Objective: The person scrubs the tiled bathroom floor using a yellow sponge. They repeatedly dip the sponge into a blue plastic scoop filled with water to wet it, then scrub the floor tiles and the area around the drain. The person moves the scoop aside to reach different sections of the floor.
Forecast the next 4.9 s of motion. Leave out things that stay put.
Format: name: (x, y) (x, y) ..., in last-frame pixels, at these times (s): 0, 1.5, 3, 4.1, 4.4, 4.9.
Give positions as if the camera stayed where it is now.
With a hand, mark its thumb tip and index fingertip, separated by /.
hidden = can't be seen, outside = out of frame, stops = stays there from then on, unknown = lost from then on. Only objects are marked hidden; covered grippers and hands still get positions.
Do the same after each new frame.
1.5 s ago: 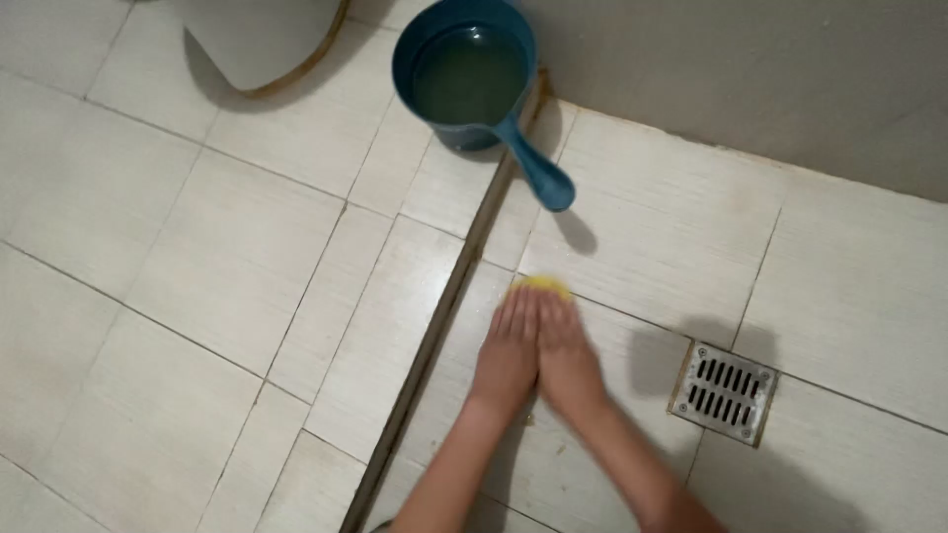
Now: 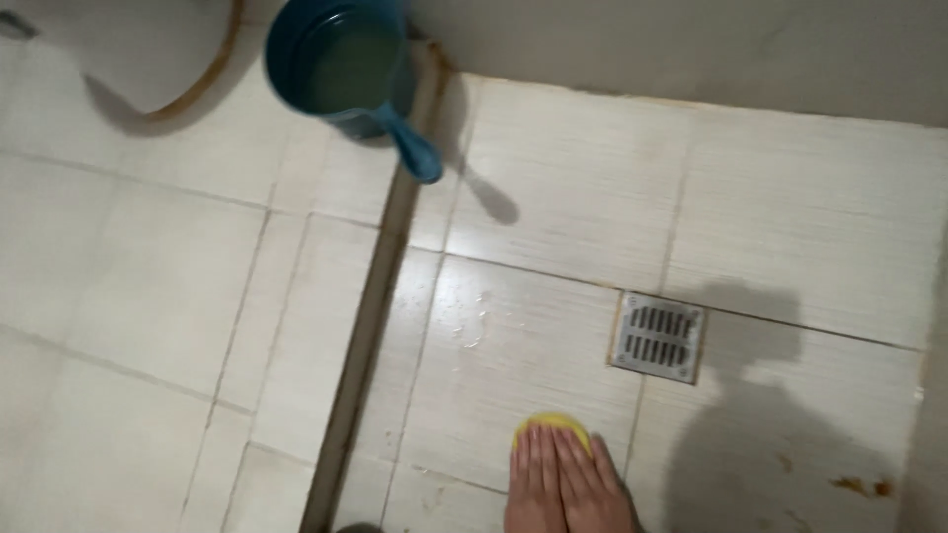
round yellow sponge: (551, 438) (694, 324) (786, 499) (829, 529) (837, 531) (867, 354)
left hand: (553, 471)/(549, 434) (685, 358)/(698, 318) outside/(789, 502) outside/(836, 532) outside/(826, 523) (813, 363)/(842, 327)
right hand: (556, 481)/(549, 442) (692, 372)/(689, 330) outside/(797, 514) outside outside (827, 384)/(863, 343)

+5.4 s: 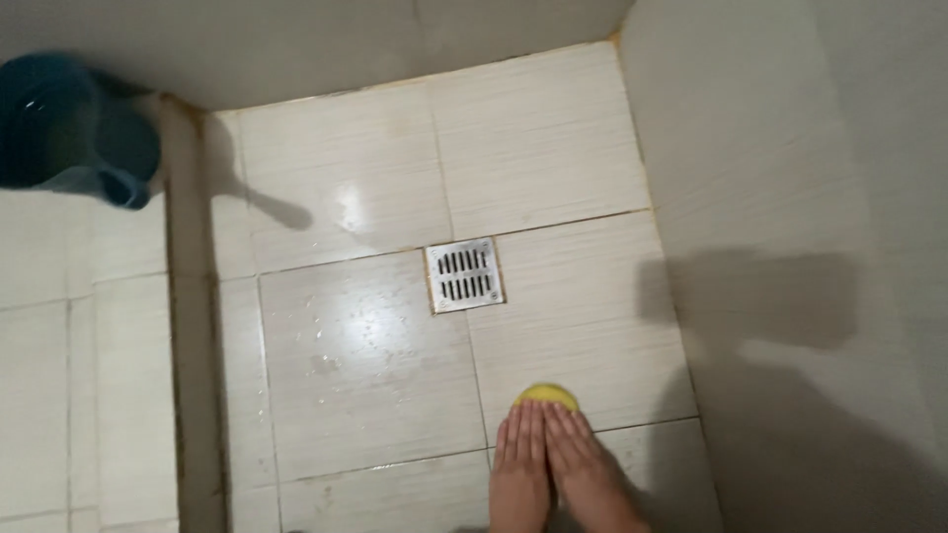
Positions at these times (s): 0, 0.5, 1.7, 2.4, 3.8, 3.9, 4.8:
round yellow sponge: (545, 406) (482, 291) (369, 246) (339, 415) (249, 313) (252, 274) (334, 319)
left hand: (539, 453)/(541, 408) (473, 327)/(473, 287) (373, 282)/(364, 245) (342, 464)/(341, 425) (275, 371)/(261, 324) (282, 340)/(265, 285) (314, 380)/(326, 346)
right hand: (558, 453)/(541, 426) (491, 331)/(476, 301) (371, 300)/(357, 252) (335, 452)/(325, 430) (256, 351)/(238, 320) (264, 313)/(240, 276) (346, 365)/(338, 328)

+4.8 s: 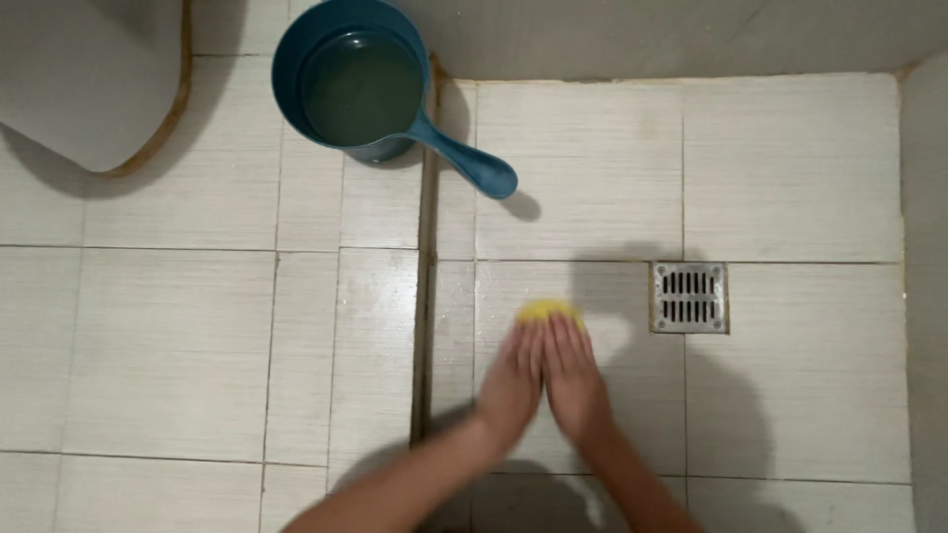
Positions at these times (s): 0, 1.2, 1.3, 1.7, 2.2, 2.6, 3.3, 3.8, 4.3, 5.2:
round yellow sponge: (548, 318) (432, 313) (414, 266) (360, 222) (387, 241) (465, 316) (510, 377) (513, 408) (513, 365) (508, 344)
blue plastic water scoop: (361, 87) (361, 87) (361, 87) (361, 87) (408, 139) (514, 282) (513, 366) stops
left hand: (541, 382)/(545, 347) (433, 274)/(448, 258) (423, 246)/(422, 237) (308, 148)/(318, 156) (339, 170)/(359, 173) (430, 237)/(454, 258) (506, 305)/(512, 335) (527, 334)/(532, 382) (514, 263)/(502, 323) (499, 331)/(502, 329)
right hand: (544, 364)/(544, 326) (451, 315)/(443, 308) (442, 285)/(434, 239) (419, 139)/(475, 89) (484, 234)/(494, 261) (573, 393)/(576, 378) (587, 435)/(606, 376) (496, 405)/(510, 409) (499, 358)/(505, 375) (504, 336)/(514, 329)

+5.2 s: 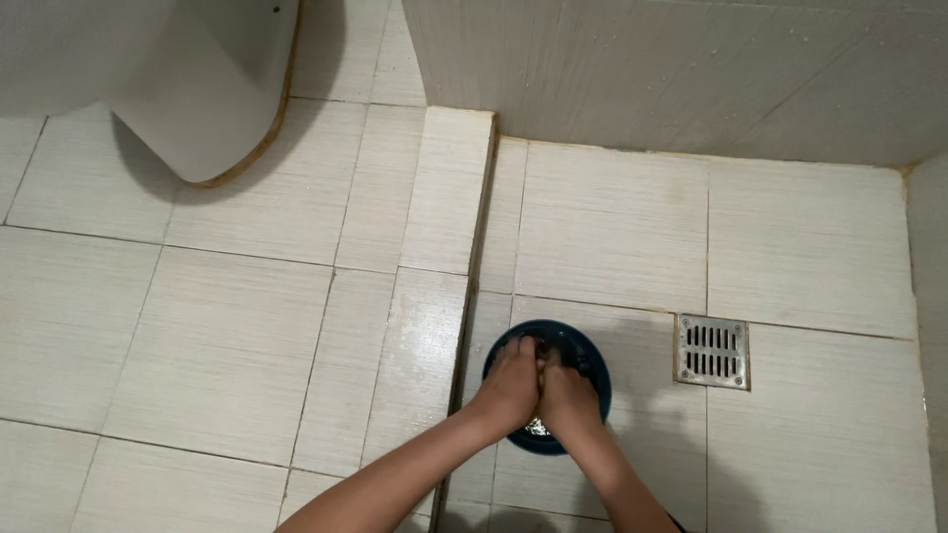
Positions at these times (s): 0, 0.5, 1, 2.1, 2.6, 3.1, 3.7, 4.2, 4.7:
round yellow sponge: (541, 378) (557, 392) (552, 412) (553, 386) (569, 394) (553, 385) (546, 390) (537, 394) (546, 397)
left hand: (534, 363)/(537, 363) (576, 343)/(566, 359) (590, 360)/(600, 377) (542, 326)/(551, 347) (534, 356)/(542, 292) (515, 324)/(552, 323) (558, 362)/(566, 351) (544, 381)/(542, 363) (549, 380)/(548, 371)
right hand: (537, 370)/(545, 366) (547, 389)/(551, 369) (547, 404)/(530, 385) (527, 403)/(540, 362) (552, 375)/(553, 362) (568, 356)/(538, 382) (571, 359)/(550, 351) (580, 391)/(577, 367) (597, 422)/(612, 383)

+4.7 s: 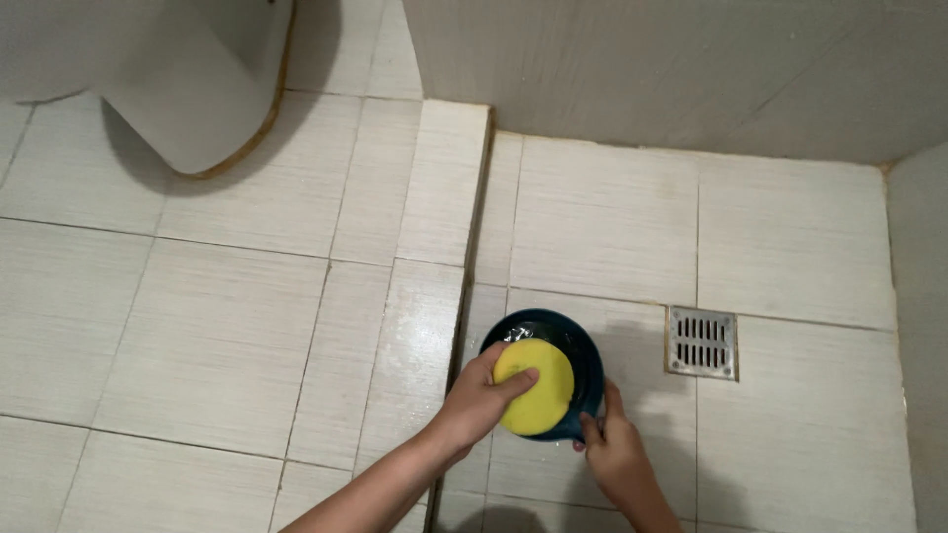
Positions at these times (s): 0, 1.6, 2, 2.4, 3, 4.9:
round yellow sponge: (533, 386) (480, 439) (484, 348) (497, 321) (536, 443) (627, 305)
blue plastic water scoop: (548, 381) (561, 230) stops
left hand: (537, 369)/(536, 361) (496, 464)/(506, 419) (503, 379)/(504, 340) (508, 356)/(514, 322) (541, 488)/(552, 446) (643, 325)/(646, 298)
right hand: (584, 413)/(600, 375) (483, 477)/(470, 450) (454, 397)/(460, 346) (477, 388)/(493, 328) (526, 489)/(532, 440) (629, 372)/(627, 308)

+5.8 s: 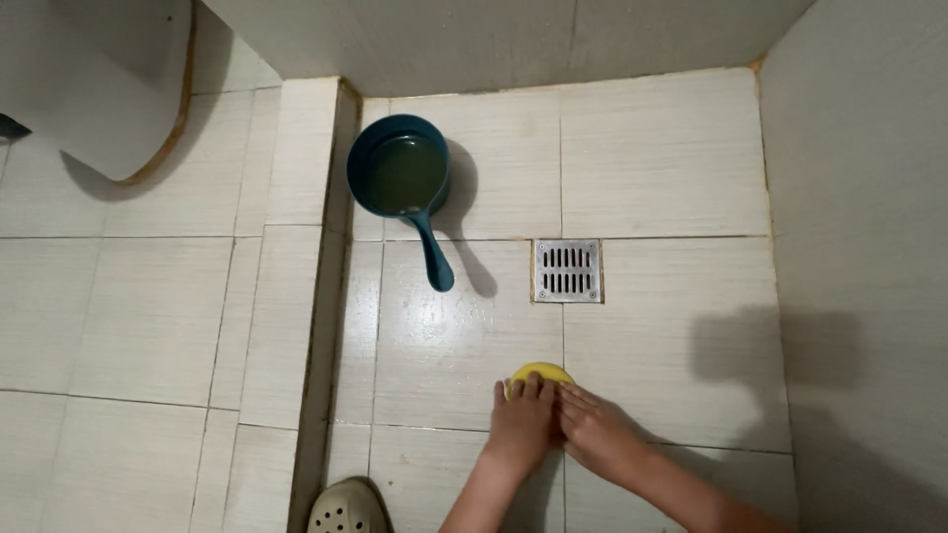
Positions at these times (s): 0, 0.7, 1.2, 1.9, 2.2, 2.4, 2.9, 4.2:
round yellow sponge: (541, 385) (566, 355) (596, 250) (635, 410) (645, 344) (649, 268) (662, 245) (702, 309)
left hand: (551, 424)/(550, 381) (564, 402)/(568, 357) (593, 278)/(602, 247) (633, 461)/(639, 415) (640, 383)/(651, 343) (649, 303)/(657, 267) (651, 286)/(666, 252) (692, 349)/(706, 318)
right hand: (560, 436)/(548, 407) (576, 417)/(566, 371) (590, 324)/(599, 263) (623, 464)/(638, 418) (628, 393)/(643, 341) (631, 323)/(646, 273) (639, 328)/(662, 265) (663, 383)/(695, 319)

